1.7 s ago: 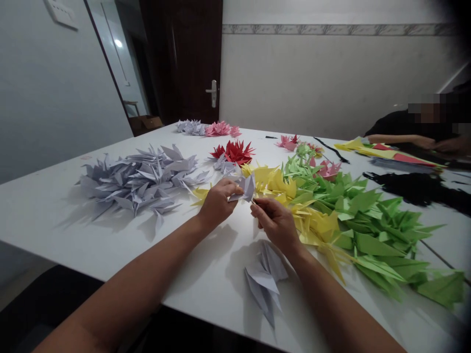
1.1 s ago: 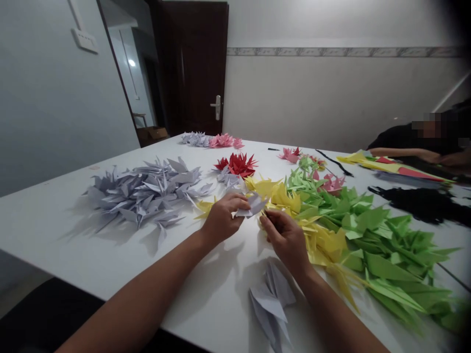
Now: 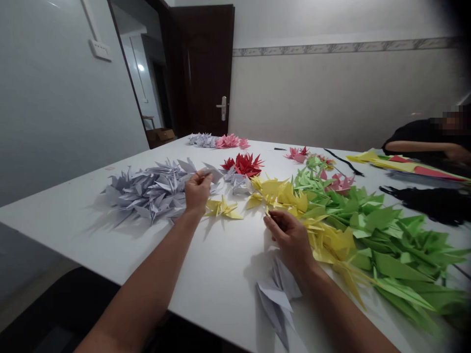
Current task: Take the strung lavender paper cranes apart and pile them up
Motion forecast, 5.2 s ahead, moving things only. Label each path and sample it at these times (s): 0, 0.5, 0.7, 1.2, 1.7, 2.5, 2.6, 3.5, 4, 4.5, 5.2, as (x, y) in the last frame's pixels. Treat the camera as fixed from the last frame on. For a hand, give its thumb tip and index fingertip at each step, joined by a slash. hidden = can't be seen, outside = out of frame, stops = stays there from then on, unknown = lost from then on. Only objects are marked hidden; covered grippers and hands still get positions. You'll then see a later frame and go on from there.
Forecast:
lavender paper crane: (287, 278) (287, 278) (287, 278) (297, 283) (297, 282) (273, 242) (269, 227) (259, 204) (262, 212) (187, 171) hidden
black pointed tool: (269, 216) (271, 215) (276, 210) (279, 210) (280, 209) (282, 208) (282, 208) (271, 214) (276, 212) (274, 212) (282, 209)
left hand: (212, 176)/(211, 173) (208, 176)/(202, 171) (246, 202)/(247, 197) (275, 271)/(287, 276) (281, 273)/(297, 277) (266, 230)/(270, 229) (261, 219)/(263, 217) (251, 202)/(250, 198) (253, 207)/(258, 205) (194, 175)/(190, 164) (253, 220)/(255, 215)
right hand: (265, 218)/(266, 215) (268, 217)/(270, 214) (274, 213)/(275, 212) (274, 211)/(276, 212) (276, 210)/(277, 211) (280, 209)/(282, 209) (279, 209)/(281, 209) (268, 217)/(268, 215) (271, 214)/(269, 211) (271, 214)/(270, 213) (278, 210)/(277, 210)

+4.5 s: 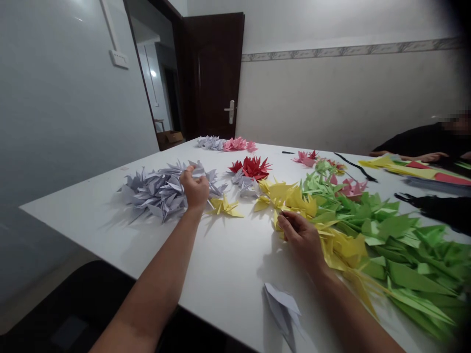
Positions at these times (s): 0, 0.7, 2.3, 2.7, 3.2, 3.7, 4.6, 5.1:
lavender paper crane: (283, 311) (283, 311) (271, 218) (274, 218) (255, 198) (261, 204) (198, 171) hidden
black pointed tool: (283, 215) (291, 212) (281, 227) (282, 227) (275, 216) (276, 218) (280, 217) (286, 214)
left hand: (204, 177)/(200, 166) (262, 221)/(264, 216) (265, 218)/(270, 205) (268, 218)/(272, 206) (256, 205)/(263, 197) (261, 210)/(268, 204) (205, 173)/(196, 167) (245, 194)/(247, 191)
right hand: (279, 216)/(278, 216) (286, 213)/(286, 213) (270, 224)/(272, 232) (271, 223)/(275, 233) (275, 219)/(274, 218) (274, 219)/(272, 221) (275, 219)/(277, 218) (283, 215)/(283, 215)

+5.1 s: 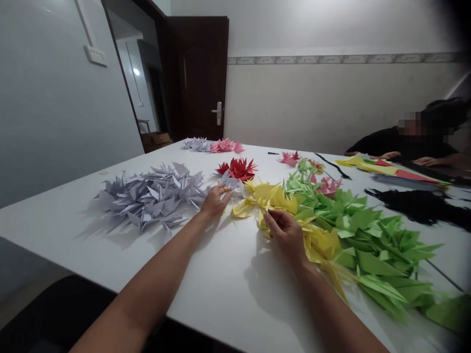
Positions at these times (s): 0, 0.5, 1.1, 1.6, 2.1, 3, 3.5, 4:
lavender paper crane: hidden hidden (243, 182) (257, 204) (255, 196) hidden hidden hidden
left hand: (231, 195)/(233, 192) (232, 192)/(233, 196) (243, 184)/(233, 177) (257, 203)/(253, 199) (253, 200)/(247, 197) (199, 176)/(204, 171) (236, 188)/(237, 193) (234, 194)/(237, 199)

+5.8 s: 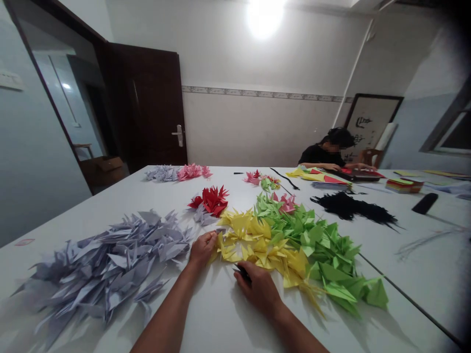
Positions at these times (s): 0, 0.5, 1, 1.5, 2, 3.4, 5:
lavender paper crane: hidden (220, 231) (221, 229) (220, 231) (220, 231) (217, 232) (243, 258)
black pointed tool: (244, 274) (246, 270) (247, 270) (246, 269) (247, 270) (246, 271) (263, 257)
right hand: (238, 273)/(236, 268) (239, 269)/(237, 266) (239, 269)/(237, 266) (239, 269)/(237, 265) (239, 269)/(237, 265) (238, 274)/(237, 267) (254, 255)/(256, 241)

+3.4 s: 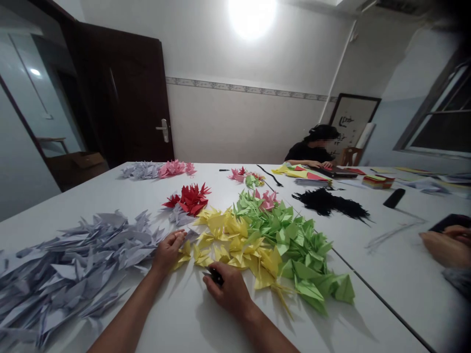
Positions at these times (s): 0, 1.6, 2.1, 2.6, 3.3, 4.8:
lavender paper crane: (189, 234) (210, 262) (210, 270) (215, 260) (204, 249) (199, 248)
black pointed tool: (216, 276) (233, 260) (224, 263) (228, 259) hidden (218, 262)
left hand: (186, 233)/(187, 234) (195, 266)/(203, 264) unknown
right hand: (207, 279)/(207, 271) (223, 258)/(229, 242) (218, 261)/(209, 258) (217, 254)/(212, 260) unknown

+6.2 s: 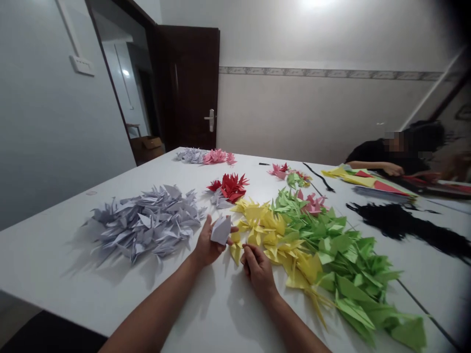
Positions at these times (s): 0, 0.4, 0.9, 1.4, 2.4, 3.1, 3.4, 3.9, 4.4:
lavender paper crane: (222, 230) (178, 209) hidden hidden hidden hidden hidden hidden hidden
black pointed tool: (245, 252) (243, 263) (258, 269) (259, 265) (255, 255) (262, 268) (263, 262) (260, 264) (257, 268)
yellow paper crane: hidden hidden hidden (239, 220) (247, 230) (257, 237) (250, 226) (259, 236) (243, 226)
left hand: (213, 215)/(229, 217) (162, 211)/(191, 203) (241, 232)/(243, 222) (231, 218)/(230, 217) (242, 232)/(242, 227) (252, 246)/(254, 248) (243, 237)/(248, 241) (247, 243)/(252, 253) (237, 234)/(242, 231)
right hand: (247, 248)/(242, 249) (241, 252)/(240, 252) (258, 248)/(250, 253) (258, 245)/(249, 252) (255, 245)/(248, 254) (260, 244)/(260, 256) (266, 244)/(255, 248) (260, 243)/(255, 256) (255, 246)/(247, 255)

